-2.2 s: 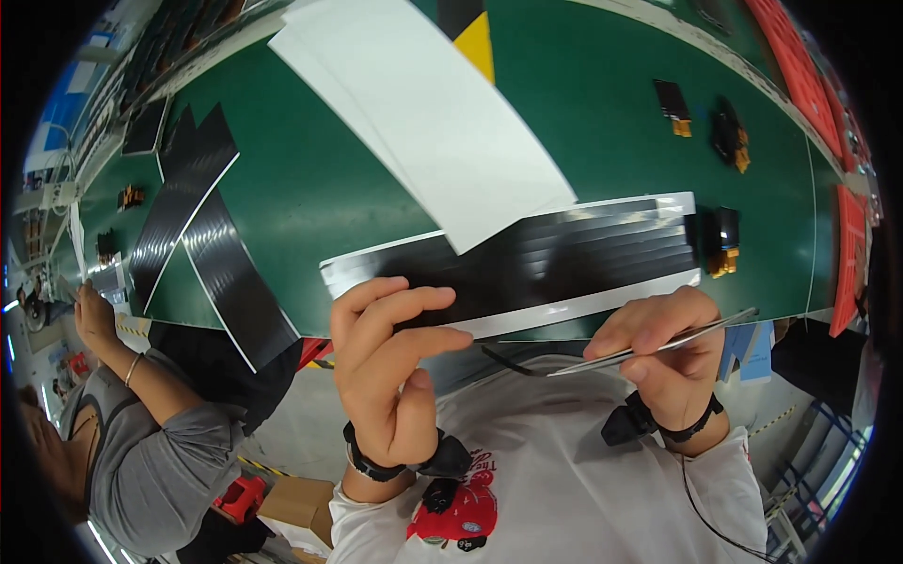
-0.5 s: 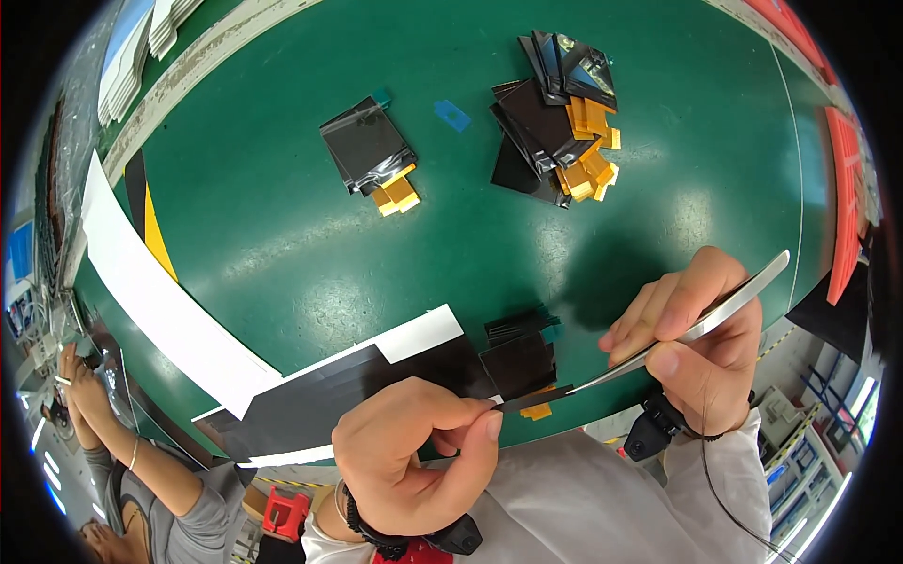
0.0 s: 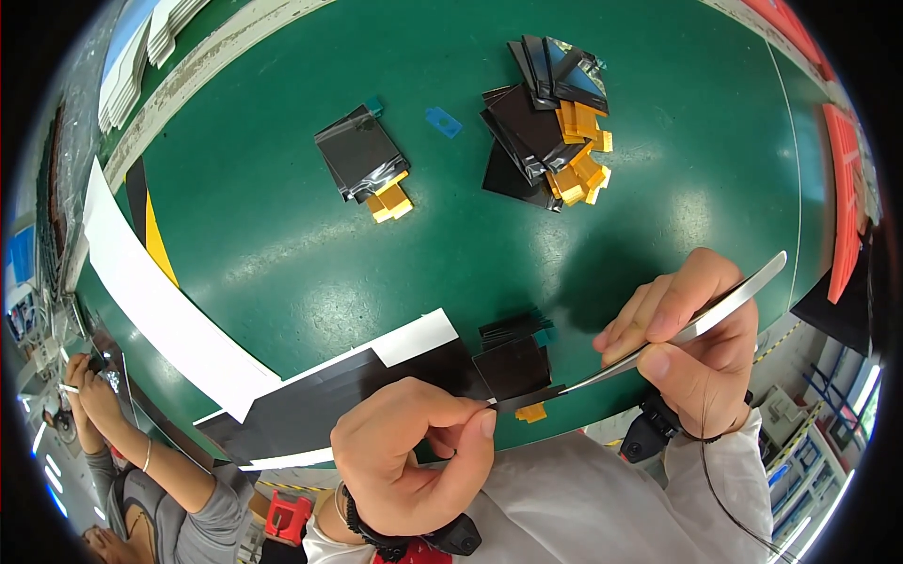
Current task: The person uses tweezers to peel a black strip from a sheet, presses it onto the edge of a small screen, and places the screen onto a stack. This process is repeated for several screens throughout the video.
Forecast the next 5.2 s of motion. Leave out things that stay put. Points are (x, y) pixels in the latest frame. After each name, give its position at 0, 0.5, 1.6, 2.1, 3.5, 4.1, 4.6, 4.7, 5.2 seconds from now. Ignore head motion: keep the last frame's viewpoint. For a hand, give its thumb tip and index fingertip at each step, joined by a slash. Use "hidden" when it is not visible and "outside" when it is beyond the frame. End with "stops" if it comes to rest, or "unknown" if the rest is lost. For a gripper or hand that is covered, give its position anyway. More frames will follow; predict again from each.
metal tweezers: (680, 334) (679, 334) (677, 330) (718, 414) outside (262, 529) (239, 546) (241, 545) (254, 543)
black tape strip: (528, 398) (524, 398) (522, 393) (514, 457) hidden hidden hidden hidden hidden
small screen with orange ribbon cable: (514, 368) (514, 368) (512, 373) (488, 421) (350, 535) (276, 516) (266, 532) (260, 532) (270, 528)
right hand: (642, 359)/(666, 317) (637, 359)/(663, 320) (630, 355)/(654, 326) (680, 431)/(673, 409) (348, 560)/(364, 558) (289, 531)/(281, 522) (268, 548)/(259, 538) (275, 548)/(268, 539) (278, 551)/(272, 537)

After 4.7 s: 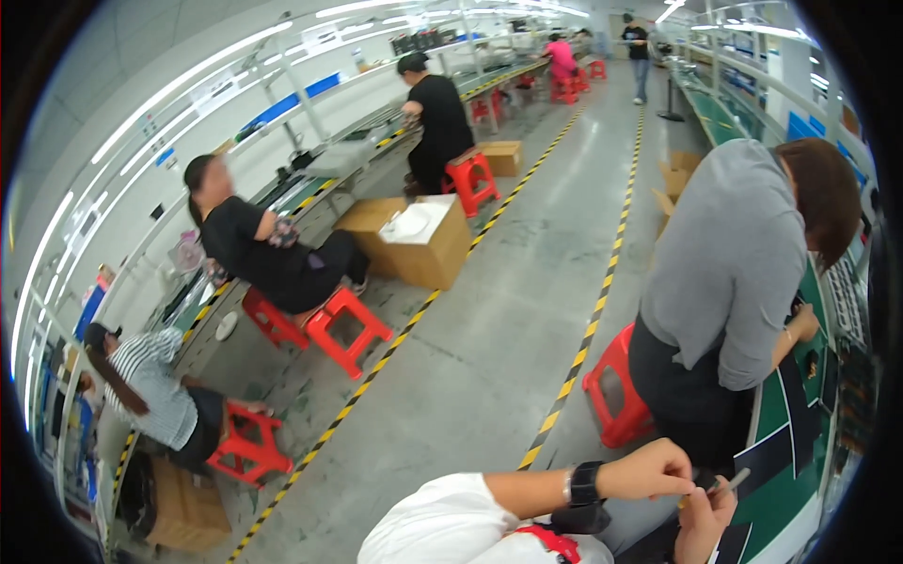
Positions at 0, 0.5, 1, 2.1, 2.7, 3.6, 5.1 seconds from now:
metal tweezers: (728, 485) (715, 489) (709, 498) outside hidden hidden hidden
small screen with orange ribbon cable: (703, 482) (692, 484) (687, 492) outside hidden hidden hidden
left hand: (688, 488)/(676, 493) (678, 486)/(669, 487) (673, 496)/(666, 497) outside unknown
right hand: (693, 493)/(696, 484) (688, 487)/(693, 488) (682, 498)/(686, 503) unknown

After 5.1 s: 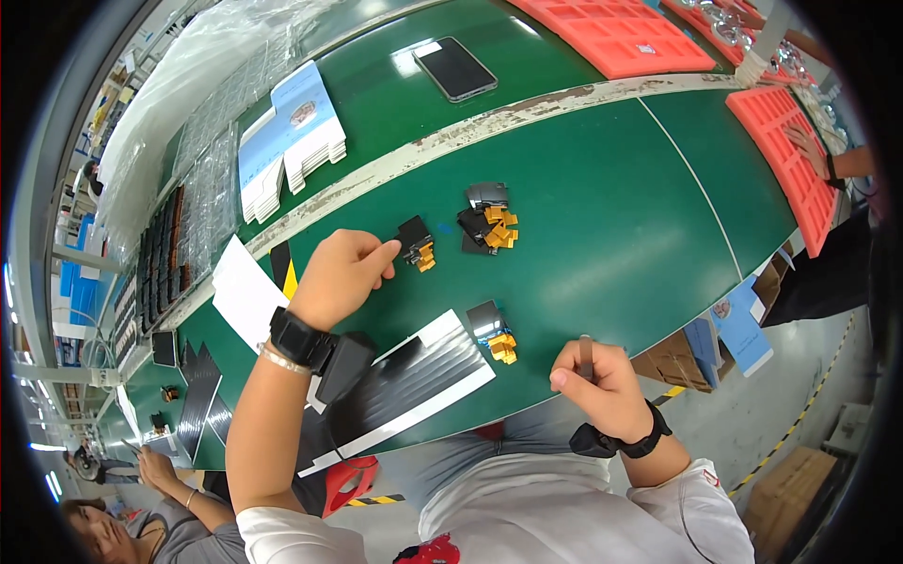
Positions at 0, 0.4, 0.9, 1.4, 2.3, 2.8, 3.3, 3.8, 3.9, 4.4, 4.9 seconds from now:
metal tweezers: (586, 360) (589, 342) (556, 342) (551, 338) (554, 339) (606, 343) (449, 406) (358, 466) (347, 467) (352, 437) (352, 433)
left hand: (395, 256)/(387, 274) (385, 268)/(408, 242) (408, 279)/(411, 261) (400, 288)/(407, 261) (397, 294)/(402, 268) (352, 447)/(345, 418) (358, 460)/(336, 435) (323, 475)/(295, 454) (331, 474)/(306, 453) (331, 455)/(304, 436) (326, 449)/(304, 437)
right hand: (552, 377)/(561, 387) (549, 365)/(554, 373) (533, 357)/(541, 366) (528, 354)/(536, 362) (531, 355)/(537, 361) (594, 350)/(550, 376) (435, 411)/(440, 405) (355, 470)/(345, 459) (345, 476)/(331, 467) (349, 439)/(342, 431) (338, 432)/(331, 422)

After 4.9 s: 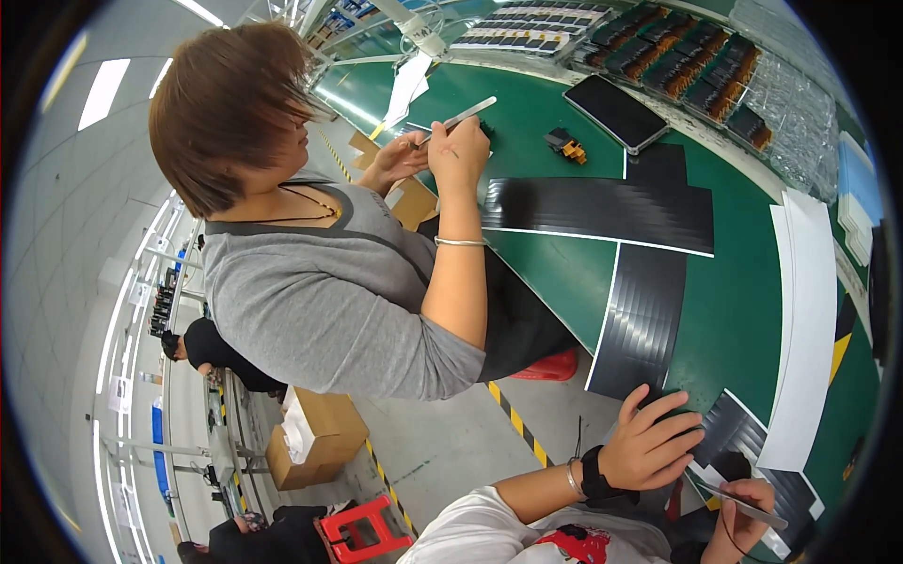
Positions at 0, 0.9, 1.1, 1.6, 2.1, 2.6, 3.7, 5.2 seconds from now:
metal tweezers: (742, 505) (740, 523) (740, 520) (741, 522) (731, 520) (735, 519) hidden hidden
black tape strip: hidden hidden hidden hidden hidden (686, 471) outside hidden
left hand: (683, 455)/(697, 430) (682, 481)/(702, 450) (688, 495)/(708, 464) (682, 495)/(705, 469) (672, 479)/(692, 447) (668, 478)/(684, 454) outside/(736, 563) unknown
right hand: (724, 474)/(734, 463) (723, 517)/(736, 503) (724, 515)/(736, 502) (732, 517)/(744, 503) (711, 508)/(730, 496) (715, 509)/(731, 499) unknown

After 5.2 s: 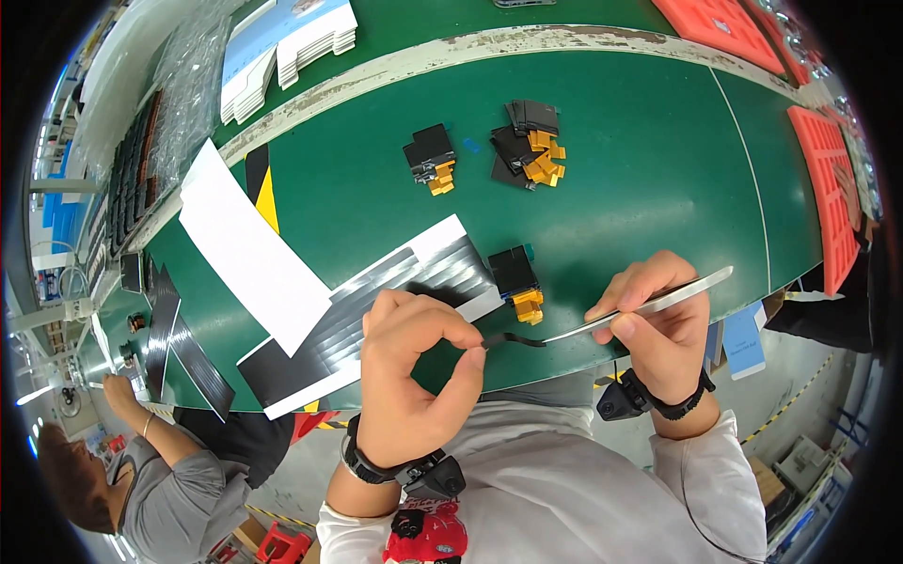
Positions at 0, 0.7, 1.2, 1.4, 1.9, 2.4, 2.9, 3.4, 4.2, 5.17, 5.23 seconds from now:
metal tweezers: (642, 310) (630, 271) (562, 345) (534, 348) (463, 360) (446, 350) (438, 355) (431, 345) (433, 360) stops
black tape strip: (514, 338) (530, 324) (463, 375) (449, 374) (390, 381) (377, 380) (371, 383) stops
left hand: (463, 357)/(465, 350) (477, 336)/(474, 343) (421, 390)/(413, 395) (401, 393)/(395, 396) (366, 393)/(357, 394) (348, 398)/(339, 397) (341, 396)/(329, 395) (338, 390)/(326, 389) (336, 385)/(322, 384) (340, 390)/(328, 392) (340, 390)/(328, 391)
right hand: (611, 326)/(627, 304) (610, 277)/(619, 264) (538, 349)/(554, 327) (507, 356)/(524, 335) (436, 366)/(456, 346) (421, 354)/(442, 334) (413, 358)/(440, 339) (408, 353)/(434, 330) (410, 364)/(440, 342) stops

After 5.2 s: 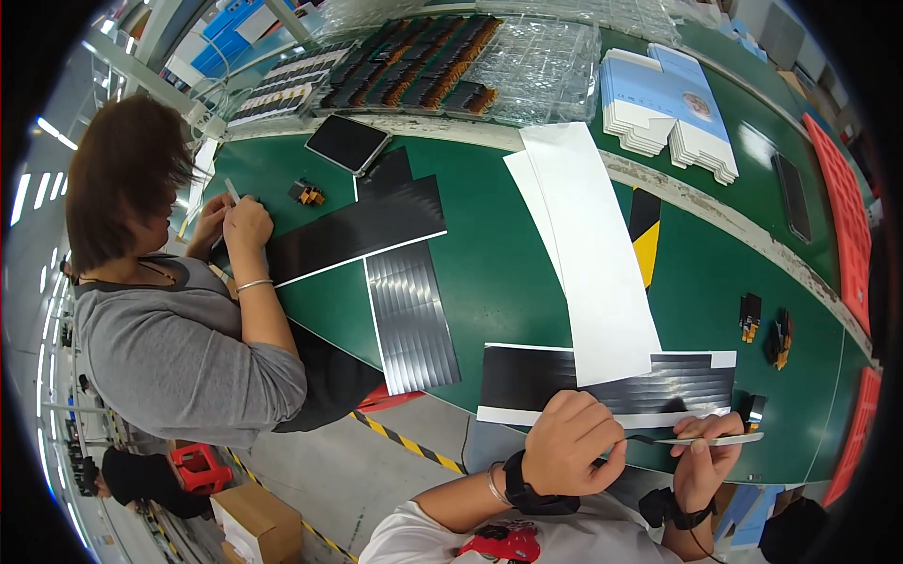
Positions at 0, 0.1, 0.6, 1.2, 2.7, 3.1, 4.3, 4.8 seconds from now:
metal tweezers: (710, 441) (710, 441) (709, 441) (709, 435) (743, 469) (785, 442) (787, 422) (787, 421)
black tape strip: (641, 439) (641, 438) (641, 439) (642, 436) (697, 472) (743, 447) (746, 427) (746, 427)
left hand: (616, 439)/(616, 436) (616, 439)/(615, 436) (615, 438)/(615, 436) (614, 432)/(612, 428) (676, 477)/(676, 472) (717, 448)/(718, 448) (721, 434)/(721, 433) (719, 436)/(721, 433)
right hand: (698, 436)/(711, 430) (697, 437)/(711, 430) (696, 438)/(709, 432) (697, 434)/(709, 427) (745, 465)/(751, 462) (780, 438)/(786, 435) (783, 423)/(788, 417) (782, 423)/(787, 418)

